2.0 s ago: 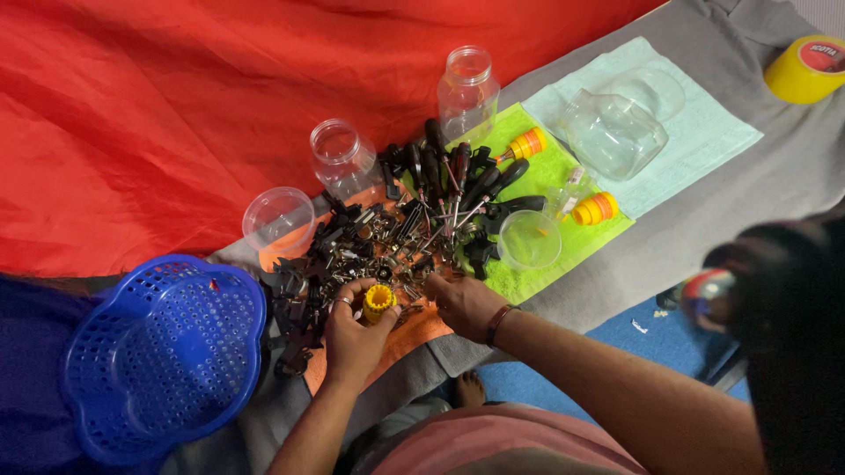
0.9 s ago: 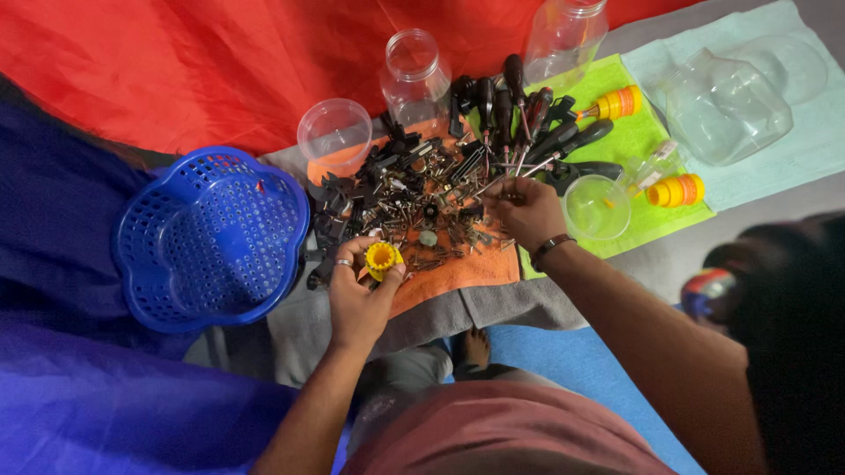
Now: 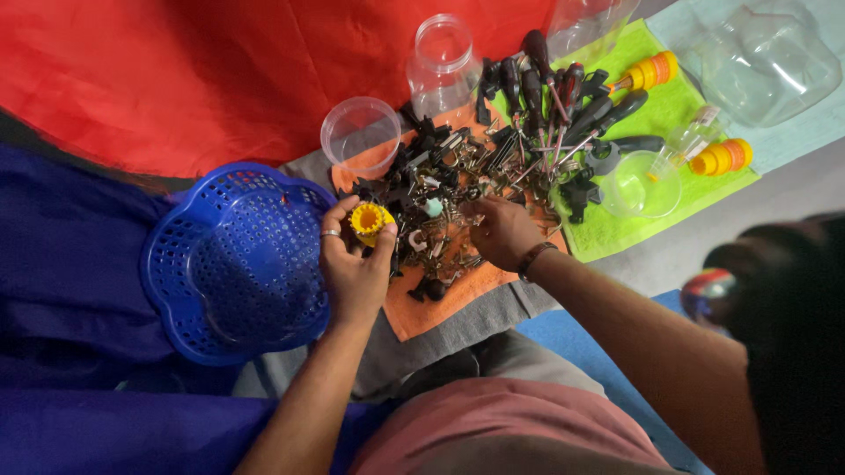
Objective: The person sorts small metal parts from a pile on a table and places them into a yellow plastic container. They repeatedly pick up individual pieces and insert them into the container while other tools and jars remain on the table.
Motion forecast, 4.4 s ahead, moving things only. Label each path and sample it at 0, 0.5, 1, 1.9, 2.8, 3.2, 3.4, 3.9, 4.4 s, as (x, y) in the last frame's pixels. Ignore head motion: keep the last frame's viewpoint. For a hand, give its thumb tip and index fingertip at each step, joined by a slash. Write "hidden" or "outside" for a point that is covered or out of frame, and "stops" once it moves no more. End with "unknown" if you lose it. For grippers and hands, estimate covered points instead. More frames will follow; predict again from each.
yellow plastic bit holder: (370, 222) (368, 222) (371, 219) (422, 241) (421, 195) (437, 186) (445, 193) (438, 202) (375, 237)
small metal screwdriver bit: hidden hidden hidden (446, 215) (468, 184) (467, 164) (459, 165) (454, 174) hidden
left hand: (393, 228)/(358, 199) (390, 230)/(359, 200) (393, 226)/(367, 193) (433, 257)/(433, 220) (446, 208)/(420, 167) (467, 197)/(431, 162) (476, 204)/(440, 169) (464, 212)/(433, 184) (395, 242)/(360, 220)
right hand: (480, 228)/(467, 213) (462, 217)/(464, 213) (459, 213)/(461, 215) (452, 227)/(453, 218) (483, 178)/(485, 175) (477, 162)/(479, 155) (471, 173)/(477, 163) (461, 184)/(461, 160) (481, 246)/(481, 236)

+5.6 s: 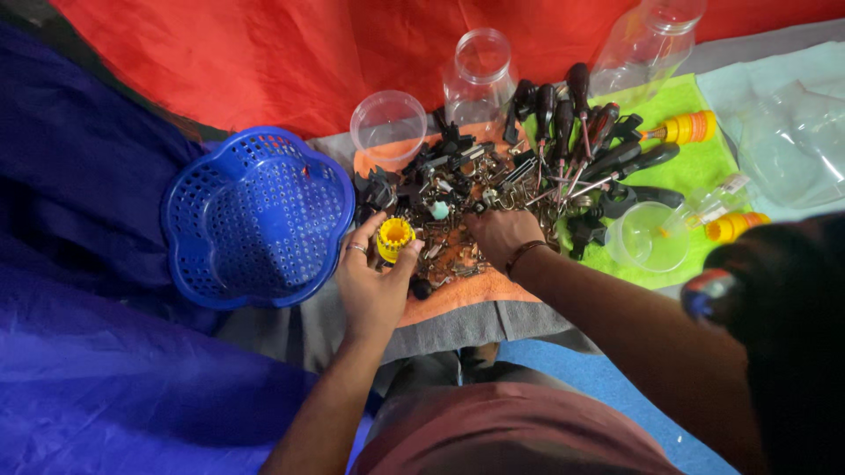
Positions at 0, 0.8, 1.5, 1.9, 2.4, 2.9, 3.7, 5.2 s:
yellow plastic bit holder: (395, 237) (454, 205) (436, 210) (489, 207) (489, 208) (465, 213) (444, 221) (411, 248)
small metal screwdriver bit: hidden hidden hidden (506, 213) (526, 187) (490, 178) (467, 198) hidden
left hand: (416, 243)/(386, 214) (473, 217)/(445, 184) (455, 221)/(427, 187) (505, 225)/(487, 177) (502, 222)/(484, 179) (490, 227)/(465, 189) (465, 232)/(434, 200) (429, 253)/(405, 226)
right hand: (483, 231)/(476, 223) (506, 251)/(499, 244) (518, 195)/(513, 200) (515, 215)/(524, 217) (559, 175)/(547, 172) (512, 178)/(504, 170) (484, 206)/(487, 197) (485, 276)/(478, 261)

